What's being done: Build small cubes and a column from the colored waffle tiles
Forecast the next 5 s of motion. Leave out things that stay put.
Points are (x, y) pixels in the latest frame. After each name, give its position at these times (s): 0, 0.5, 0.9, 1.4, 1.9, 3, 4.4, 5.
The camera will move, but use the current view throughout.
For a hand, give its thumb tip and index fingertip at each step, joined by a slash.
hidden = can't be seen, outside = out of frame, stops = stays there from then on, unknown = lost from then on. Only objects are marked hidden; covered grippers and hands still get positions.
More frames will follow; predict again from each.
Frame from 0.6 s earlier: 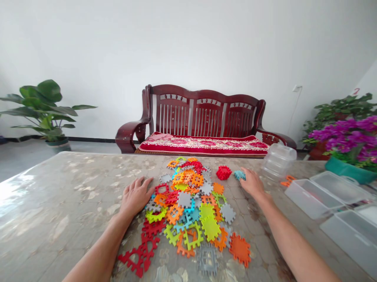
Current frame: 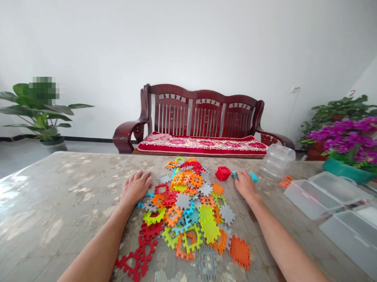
bright blue cut-out tile: (188, 210) (188, 210) (188, 210) (188, 210) (190, 211) (206, 184) (251, 177) (250, 176)
right hand: (237, 178)/(234, 175) (240, 177)/(234, 171) (211, 187)/(210, 182) (212, 191)/(207, 185) (195, 211)/(191, 207) (206, 190)/(204, 178) (249, 178)/(254, 171) (220, 180)/(217, 179)

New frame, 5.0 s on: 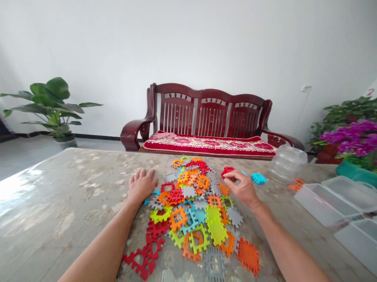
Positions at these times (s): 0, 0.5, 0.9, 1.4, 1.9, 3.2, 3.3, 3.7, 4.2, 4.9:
pale blue cut-out tile: (189, 222) (190, 222) (195, 217) (208, 184) (207, 187) (242, 174) stops
lime green solid tile: (217, 233) (217, 233) (217, 233) (217, 233) (217, 233) (217, 233) (217, 233) (217, 233) (217, 233) (225, 247)
right hand: (227, 180)/(224, 179) (186, 242)/(183, 209) (193, 231)/(188, 210) (211, 190)/(206, 176) (205, 194)/(204, 178) (239, 176)/(246, 171) (240, 177)/(245, 171) (241, 177)/(247, 172) (244, 175)/(246, 169) (211, 225)/(195, 213)

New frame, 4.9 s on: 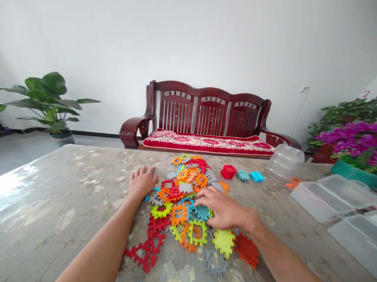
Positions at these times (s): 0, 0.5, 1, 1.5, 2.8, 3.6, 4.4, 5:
pale blue solid tile: (202, 212) (201, 198) (216, 184) (215, 179) (243, 174) stops
bright blue square frame tile: (190, 207) (190, 207) (190, 207) (190, 207) (190, 207) (189, 208) (199, 185) (219, 180)
lime green solid tile: (224, 241) (231, 260) stops
right hand: (211, 220)/(195, 209) (204, 194)/(201, 195) (219, 180)/(215, 177) (217, 184)/(216, 174) (226, 178)/(222, 177) (195, 211)/(187, 206) (203, 186)/(200, 189) (221, 175)/(219, 179)

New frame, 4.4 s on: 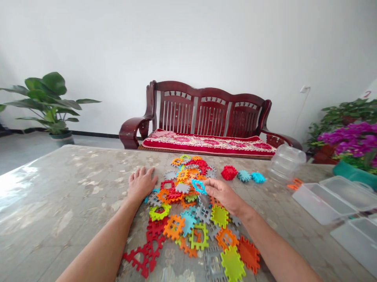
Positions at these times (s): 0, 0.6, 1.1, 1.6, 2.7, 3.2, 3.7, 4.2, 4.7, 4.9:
bright blue square frame tile: (199, 186) (220, 181) (225, 182) (228, 185) (261, 172) (260, 175) stops
right hand: (203, 188)/(201, 190) (222, 176)/(220, 180) (225, 186)/(223, 182) (227, 188)/(228, 185) (260, 175)/(263, 173) (260, 178)/(263, 176) (259, 177)/(263, 173) (233, 176)/(229, 174) (209, 202)/(202, 201) (214, 201)/(205, 202)

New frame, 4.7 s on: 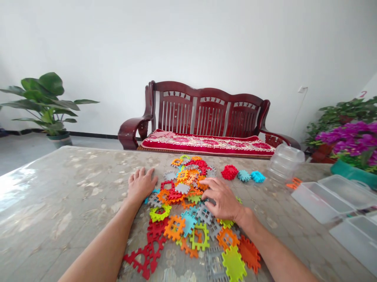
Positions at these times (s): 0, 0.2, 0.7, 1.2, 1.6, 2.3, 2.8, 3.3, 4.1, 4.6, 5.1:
pale blue solid tile: (188, 223) (188, 223) (188, 223) (188, 223) (188, 223) (188, 223) (190, 211) (188, 210) (214, 188) (213, 186) (250, 166)
right hand: (210, 202)/(202, 202) (215, 201)/(206, 203) (212, 203)/(205, 203) (209, 203)/(205, 200) (206, 203)/(206, 201) (195, 246)/(183, 211) (201, 207)/(192, 210) (190, 218)/(188, 213) (217, 184)/(216, 177) (213, 190)/(211, 179) (247, 168)/(252, 162)

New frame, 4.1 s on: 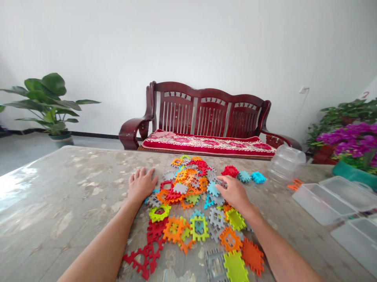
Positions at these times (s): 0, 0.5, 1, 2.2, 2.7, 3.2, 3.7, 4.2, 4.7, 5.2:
pale blue solid tile: (214, 189) (213, 186) (251, 167) (245, 176) stops
pale blue window tile: (198, 219) (198, 219) (198, 219) (198, 219) (198, 219) (198, 219) (196, 217) (196, 219) (198, 222) (202, 205)
right hand: (217, 185)/(216, 178) (213, 191)/(211, 179) (247, 168)/(252, 163) (247, 170)/(243, 167) (212, 196)/(206, 192) (201, 208)/(195, 208) (202, 218)/(195, 213) (203, 218)/(196, 216) (205, 229)/(190, 218) (205, 207)/(202, 204)

